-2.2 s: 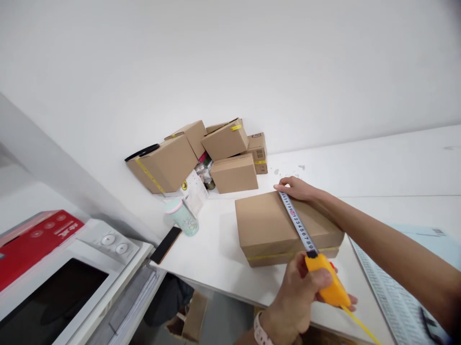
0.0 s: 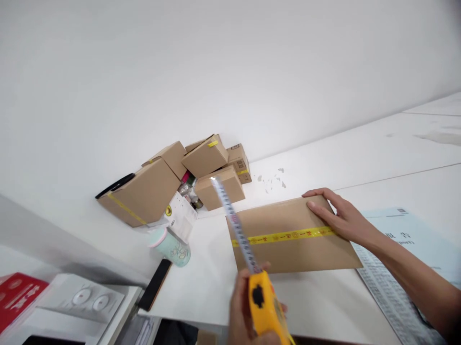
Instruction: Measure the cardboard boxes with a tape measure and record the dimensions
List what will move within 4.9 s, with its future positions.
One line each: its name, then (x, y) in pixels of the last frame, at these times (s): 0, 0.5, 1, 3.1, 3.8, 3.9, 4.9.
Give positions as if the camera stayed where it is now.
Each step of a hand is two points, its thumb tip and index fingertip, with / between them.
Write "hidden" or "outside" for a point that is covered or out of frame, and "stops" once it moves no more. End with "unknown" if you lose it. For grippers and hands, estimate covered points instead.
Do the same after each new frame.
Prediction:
yellow tape measure: (265, 307) (319, 320) (328, 324) outside (287, 284) stops
long cardboard box with yellow tape: (292, 237) (288, 236) (287, 232) (268, 226) stops
black and clear pen: (415, 316) (415, 316) (415, 316) (415, 316) outside outside outside
left hand: (273, 324)/(262, 271) outside/(316, 302) outside/(321, 302) outside/(322, 313) (352, 323)/(345, 293) outside/(459, 335) outside/(425, 290)
right hand: (309, 202)/(305, 198) (305, 202)/(278, 194) (297, 199)/(274, 196) outside outside outside (402, 254)/(413, 262)

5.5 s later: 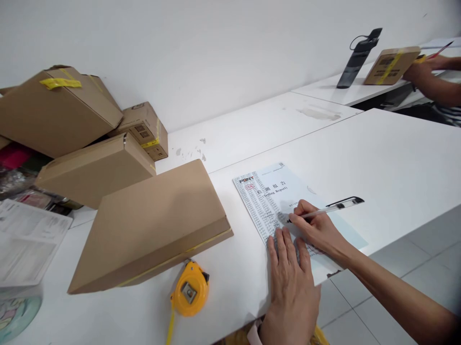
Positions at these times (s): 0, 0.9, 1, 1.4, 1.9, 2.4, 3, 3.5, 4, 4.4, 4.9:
black and clear pen: (326, 210) (321, 207) (320, 207) (318, 208) (319, 206) (317, 205) (318, 205) stops

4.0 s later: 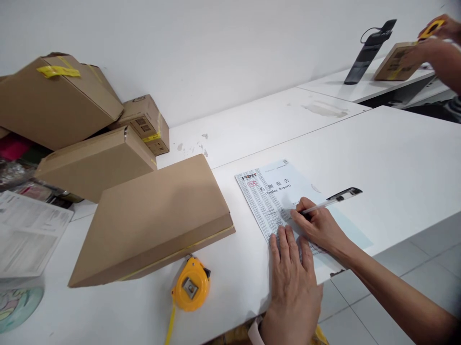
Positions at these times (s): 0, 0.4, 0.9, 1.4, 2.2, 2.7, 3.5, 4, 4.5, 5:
yellow tape measure: (191, 285) (191, 285) (191, 285) (191, 285) (196, 282) (229, 336) (35, 247) (68, 233) (22, 311) (160, 310)
black and clear pen: (326, 203) (329, 201) (328, 202) (327, 202) (289, 253) stops
left hand: (322, 279)/(302, 235) (320, 279)/(301, 236) (322, 278)/(302, 237) (320, 281)/(302, 236) (209, 287)/(196, 271) outside/(207, 282) (17, 232)/(48, 227) (58, 219)/(78, 214) outside/(54, 268) (90, 338)/(164, 264)
right hand: (291, 210)/(301, 219) (291, 210)/(302, 219) (291, 209)/(302, 218) (291, 210)/(302, 219) (300, 203)/(291, 189) (241, 278)/(235, 303) (206, 168)/(222, 183) (195, 179)/(209, 191) (186, 150)/(211, 167) (160, 152)/(167, 165)

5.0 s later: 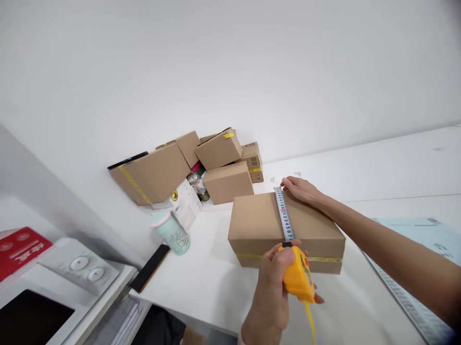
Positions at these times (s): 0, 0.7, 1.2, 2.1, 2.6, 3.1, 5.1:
yellow tape measure: (297, 273) (305, 277) (288, 298) (265, 290) (299, 305) (335, 322) hidden
long cardboard box with yellow tape: (285, 232) (285, 232) (287, 231) (302, 220) (301, 218) (299, 218) (274, 223)
left hand: (290, 248)/(301, 246) (292, 250)/(303, 246) (282, 279)/(279, 252) (260, 279)/(266, 243) unknown
right hand: (283, 178)/(282, 187) (276, 192)/(277, 197) (293, 173)/(287, 178) (318, 177)/(320, 190) (319, 183)/(294, 180) (318, 185)/(293, 184) (458, 308)/(455, 315)

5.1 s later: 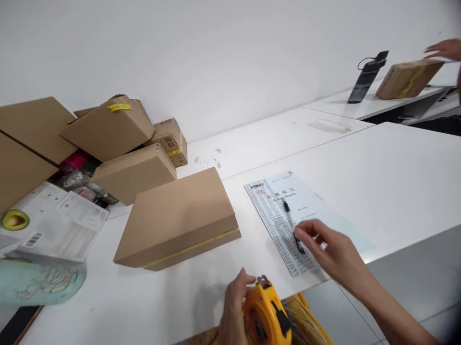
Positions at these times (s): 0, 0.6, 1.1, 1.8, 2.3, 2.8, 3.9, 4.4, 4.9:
yellow tape measure: hidden (240, 256) (235, 265) stops
black and clear pen: (293, 226) (334, 218) (331, 206) (335, 212) (331, 212) (333, 211) stops
right hand: (292, 236)/(292, 239) (313, 208)/(313, 203) (292, 213)/(294, 218) (294, 217)/(306, 226) (293, 219)/(306, 227) (295, 218)/(307, 226) stops

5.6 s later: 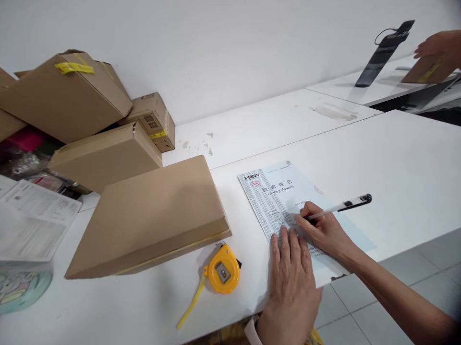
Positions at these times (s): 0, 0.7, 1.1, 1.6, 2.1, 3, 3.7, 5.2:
black and clear pen: (336, 208) (338, 207) (338, 208) (339, 207) (318, 234) (342, 204) (335, 208) (337, 208)
right hand: (294, 216)/(307, 225) (294, 215)/(307, 224) (296, 215)/(308, 223) (296, 215)/(308, 223) (303, 210)/(290, 203) (298, 210)/(317, 219) (294, 213)/(311, 221) (294, 213)/(313, 222)

